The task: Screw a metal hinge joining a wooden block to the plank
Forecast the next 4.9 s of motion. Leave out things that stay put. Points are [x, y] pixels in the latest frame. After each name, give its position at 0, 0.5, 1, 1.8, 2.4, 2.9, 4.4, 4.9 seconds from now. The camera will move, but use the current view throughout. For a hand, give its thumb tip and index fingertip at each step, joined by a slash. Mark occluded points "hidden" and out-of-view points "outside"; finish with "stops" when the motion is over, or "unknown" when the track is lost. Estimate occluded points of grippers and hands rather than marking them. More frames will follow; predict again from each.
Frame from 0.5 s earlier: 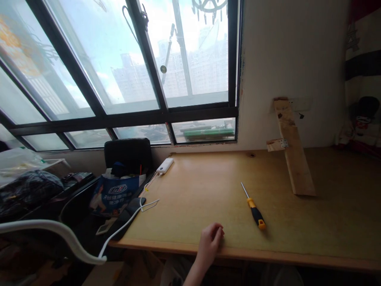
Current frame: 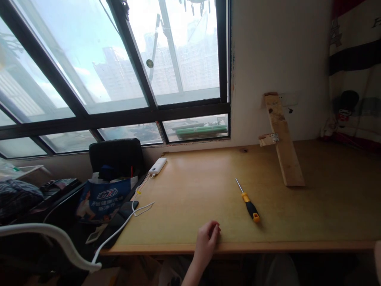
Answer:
wooden plank with hinged block: [285, 141] [285, 141] [284, 143] [267, 165] [219, 182] stops
left hand: [218, 226]/[221, 230] [220, 223]/[221, 227] [269, 176]/[266, 170] [268, 194]/[265, 186] [218, 205]/[219, 200] [218, 201]/[220, 195] [216, 194]/[211, 191] [214, 194]/[212, 192]

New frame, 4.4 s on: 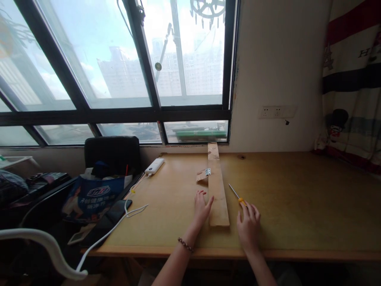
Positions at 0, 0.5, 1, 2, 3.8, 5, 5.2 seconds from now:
yellow and black screwdriver: [242, 203] [243, 204] [245, 204] [227, 152] [215, 157] stops
left hand: [212, 197]/[208, 194] [211, 197]/[209, 195] [212, 197]/[210, 193] [207, 171]/[210, 171] stops
right hand: [240, 211]/[240, 202] [246, 214]/[248, 204] [251, 214]/[250, 205] [225, 150]/[226, 151] [210, 156]/[216, 153] [212, 153]/[219, 152] [212, 154]/[218, 152]

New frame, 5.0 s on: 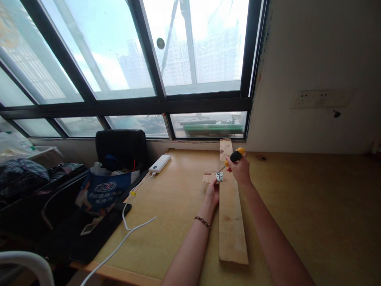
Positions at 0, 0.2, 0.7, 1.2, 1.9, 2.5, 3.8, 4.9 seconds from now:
left hand: [220, 178]/[223, 176] [219, 178]/[222, 176] [219, 179]/[221, 176] [219, 179]/[221, 176] [218, 179]/[220, 177] [218, 179]/[219, 177] [217, 181]/[218, 178] [217, 180]/[217, 186]

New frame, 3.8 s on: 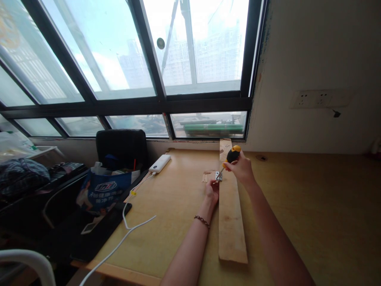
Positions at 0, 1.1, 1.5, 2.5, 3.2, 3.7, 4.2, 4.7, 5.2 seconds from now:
left hand: [217, 180]/[218, 177] [217, 180]/[216, 185] [217, 180]/[217, 184] stops
right hand: [224, 162]/[232, 156] [228, 157]/[237, 155] [227, 158]/[235, 155] [229, 156]/[237, 156] [225, 162]/[232, 156] [231, 154]/[240, 154] [232, 155]/[240, 154] [228, 156]/[236, 154] [228, 157]/[235, 156]

